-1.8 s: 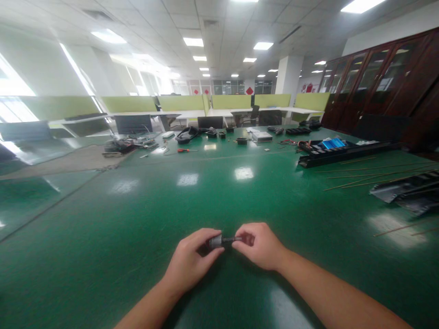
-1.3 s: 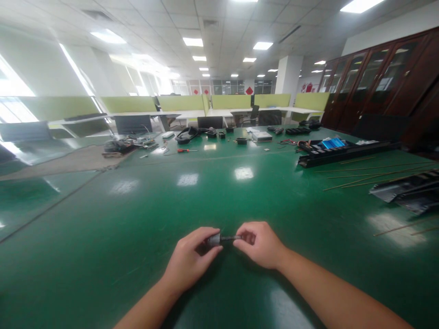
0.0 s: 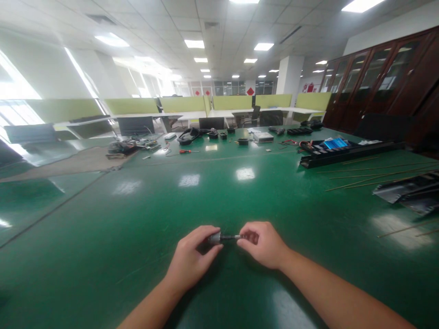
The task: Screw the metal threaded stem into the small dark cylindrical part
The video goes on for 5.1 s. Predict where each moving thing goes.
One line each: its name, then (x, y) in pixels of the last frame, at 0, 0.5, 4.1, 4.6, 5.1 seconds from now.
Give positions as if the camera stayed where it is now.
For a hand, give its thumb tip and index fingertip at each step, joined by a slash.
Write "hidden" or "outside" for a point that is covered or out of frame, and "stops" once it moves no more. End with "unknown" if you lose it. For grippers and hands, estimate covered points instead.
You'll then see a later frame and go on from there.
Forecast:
right hand: (239, 243)/(240, 242) (240, 243)/(241, 242) (229, 272)/(225, 264) (228, 272)/(225, 263) (234, 252)/(234, 245)

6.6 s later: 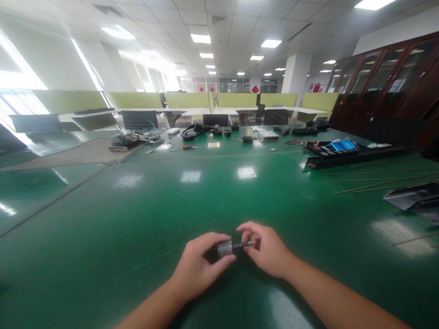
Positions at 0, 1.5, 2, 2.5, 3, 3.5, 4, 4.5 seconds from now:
left hand: (232, 257)/(231, 242) (225, 248)/(224, 244) stops
right hand: (248, 250)/(237, 234) (242, 258)/(243, 253) (240, 256)/(236, 244) (237, 251)/(235, 248) (238, 250)/(236, 248) (239, 252)/(238, 247) stops

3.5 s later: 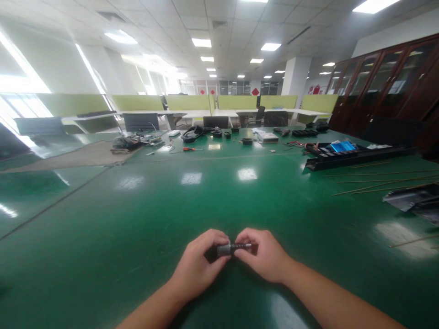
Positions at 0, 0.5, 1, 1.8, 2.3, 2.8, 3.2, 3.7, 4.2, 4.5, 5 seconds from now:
small dark cylindrical part with threaded metal stem: (228, 249) (228, 248) (227, 248) (226, 245) (223, 243) (222, 241) stops
left hand: (226, 253)/(229, 248) (226, 252)/(228, 246) (226, 251)/(227, 246) (224, 249)/(224, 244) (222, 248)/(222, 242) (221, 246)/(221, 239) stops
right hand: (238, 254)/(237, 249) (239, 253)/(238, 248) (239, 251)/(239, 247) (241, 248)/(240, 244) (240, 246)/(240, 242) (242, 244)/(242, 241) stops

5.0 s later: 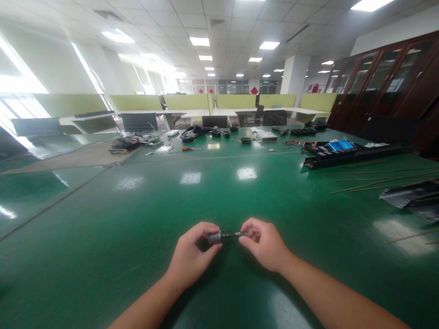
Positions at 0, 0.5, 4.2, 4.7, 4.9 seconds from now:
right hand: (242, 240)/(242, 236) (243, 239)/(242, 236) (233, 257)/(226, 249) stops

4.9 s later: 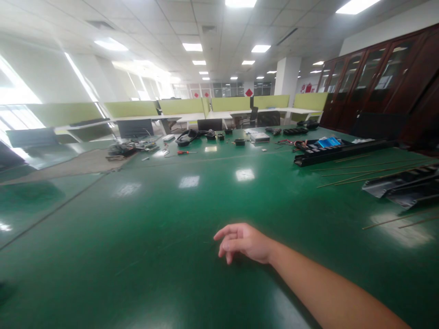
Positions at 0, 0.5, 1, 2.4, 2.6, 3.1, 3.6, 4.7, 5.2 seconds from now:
small dark cylindrical part with threaded metal stem: hidden (205, 220) (215, 238) (219, 240) stops
right hand: (222, 249)/(216, 241) (230, 240)/(229, 217) (230, 251)/(224, 225) (229, 249)/(223, 235) (228, 248)/(222, 236) (226, 247)/(222, 238) (224, 246)/(221, 240) stops

